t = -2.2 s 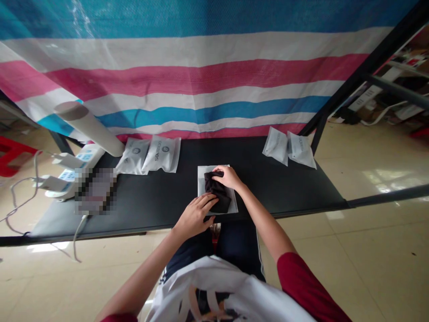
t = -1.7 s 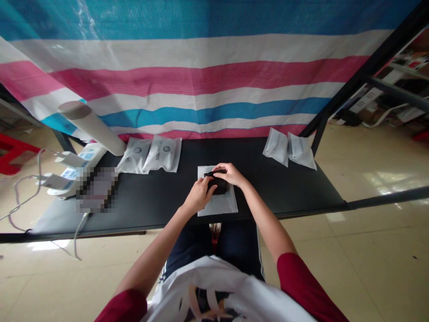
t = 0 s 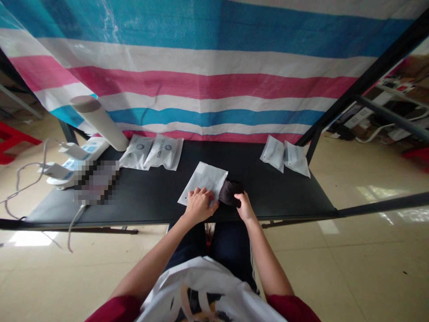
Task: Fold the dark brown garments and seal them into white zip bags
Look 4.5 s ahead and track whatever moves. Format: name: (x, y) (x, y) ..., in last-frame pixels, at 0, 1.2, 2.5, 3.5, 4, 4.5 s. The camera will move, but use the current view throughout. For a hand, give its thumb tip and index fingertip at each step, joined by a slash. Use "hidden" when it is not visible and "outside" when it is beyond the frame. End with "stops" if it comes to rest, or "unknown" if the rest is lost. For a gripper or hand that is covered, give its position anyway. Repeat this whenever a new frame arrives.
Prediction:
white zip bag: (204, 182) (209, 180) (210, 189) (206, 191) (228, 190) (300, 136)
left hand: (219, 202)/(212, 201) (214, 197)/(215, 198) (227, 208)/(223, 212) (216, 164)/(216, 166) (219, 168)/(218, 164) (203, 178)/(203, 177)
right hand: (236, 194)/(232, 186) (233, 199)/(229, 193) (213, 190)/(211, 194) (221, 199)/(219, 208) (241, 196)/(242, 203) (298, 147)/(298, 147)

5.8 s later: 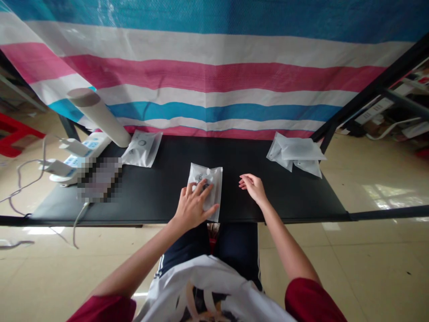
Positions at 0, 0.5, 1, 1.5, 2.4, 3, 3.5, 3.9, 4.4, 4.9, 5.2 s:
white zip bag with logo: (205, 191) (205, 197) (205, 194) (210, 188) (215, 192) (213, 188) stops
dark brown garment: hidden hidden hidden hidden (243, 193) (241, 201) (245, 206) (247, 206) (221, 185) (220, 183) (219, 177)
left hand: (217, 206)/(212, 186) (220, 170)/(219, 171) (220, 166)/(220, 167) (214, 180)/(209, 165) (219, 193)/(216, 176) (231, 212)/(220, 188) (226, 200)/(222, 189) (239, 234)/(235, 200) (193, 186)/(191, 177) (199, 190)/(202, 179) (201, 190)/(205, 174)
right hand: (241, 176)/(240, 179) (219, 170)/(219, 175) (222, 207)/(219, 215) (232, 195)/(227, 192) (246, 183)/(243, 185) (249, 183)/(248, 181) (256, 184)/(255, 182) (257, 184)/(257, 182) (246, 176)/(246, 179) (241, 184)/(239, 182) (239, 181)/(238, 179)

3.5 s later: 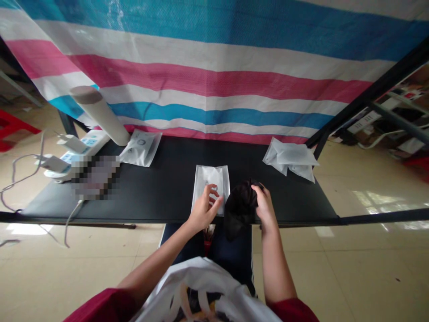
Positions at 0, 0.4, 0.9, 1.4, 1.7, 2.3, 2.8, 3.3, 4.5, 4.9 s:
dark brown garment: (241, 207) (242, 208) (218, 186) (217, 184) (216, 178) (217, 185) (201, 187) (205, 181) (205, 184) (206, 185)
left hand: (222, 200)/(218, 189) (234, 234)/(231, 201) (191, 186)/(189, 177) (196, 190)/(200, 180) (198, 191)/(203, 175) (218, 201)/(213, 191) (151, 191)/(152, 194) (189, 190)/(182, 174) (179, 185)/(175, 181) (180, 186)/(175, 181)
right hand: (252, 186)/(251, 184) (253, 186)/(253, 184) (243, 178)/(242, 180) (237, 186)/(235, 183) (235, 182)/(234, 181) (249, 183)/(243, 187) (231, 193)/(228, 187) (229, 192)/(230, 179) (242, 188)/(239, 186) (244, 188)/(240, 187)

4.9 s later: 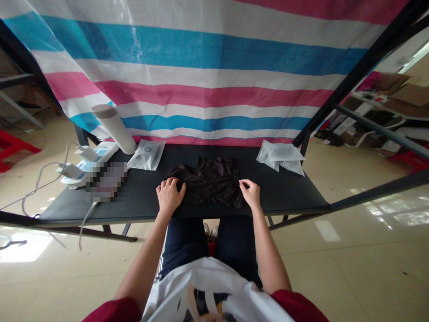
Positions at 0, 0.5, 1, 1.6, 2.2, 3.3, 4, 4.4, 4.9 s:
dark brown garment: (208, 182) (207, 184) (207, 185) (206, 185) (207, 183) (214, 194) (213, 185) (214, 184) (212, 190)
left hand: (185, 184)/(180, 181) (184, 185)/(178, 180) (181, 185)/(175, 179) (179, 184)/(170, 178) (173, 180)/(169, 179) (196, 221)/(206, 208) (189, 189)/(189, 193) (196, 186)/(189, 181) (190, 189)/(193, 189)
right hand: (241, 183)/(238, 183) (241, 184)/(238, 184) (241, 184)/(239, 184) (241, 184)/(239, 184) (242, 184)/(240, 185) (230, 226)/(227, 203) (234, 188)/(238, 193) (232, 185)/(237, 173) (233, 186)/(230, 184)

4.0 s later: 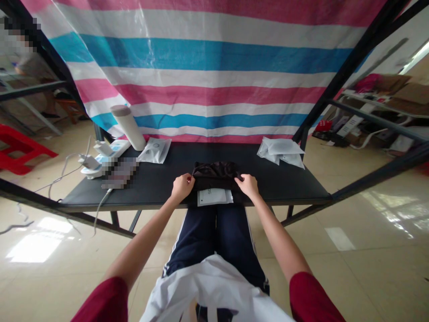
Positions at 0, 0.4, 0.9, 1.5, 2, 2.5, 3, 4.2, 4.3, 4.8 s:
left hand: (193, 178)/(193, 182) (200, 177)/(193, 173) (194, 179)/(197, 179) (195, 190)/(199, 182) (193, 183)/(198, 181) (216, 202)/(220, 198) (207, 210)/(220, 193) (220, 195)/(221, 184) (218, 191)/(220, 182) (215, 163)/(214, 165)
right hand: (236, 178)/(240, 183) (234, 177)/(239, 166) (235, 177)/(232, 176) (239, 180)/(239, 180) (237, 194)/(235, 191) (228, 165)/(222, 163) (224, 170)/(216, 169) (224, 172)/(216, 170) (224, 172)/(216, 169) (227, 168)/(221, 163)

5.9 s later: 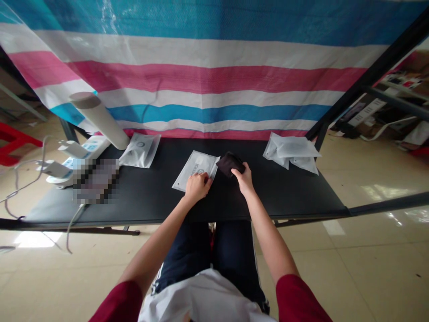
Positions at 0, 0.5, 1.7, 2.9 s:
white zip bag with logo: (195, 171) (193, 166) (203, 179) (205, 184)
dark brown garment: (230, 165) (222, 170) (222, 171) hidden
left hand: (211, 179)/(208, 184) (209, 174)/(209, 179) (217, 176)/(216, 181) (223, 202)/(217, 191)
right hand: (232, 169)/(238, 166) (228, 172)/(228, 166) (219, 173)/(223, 172) (225, 190)/(227, 189)

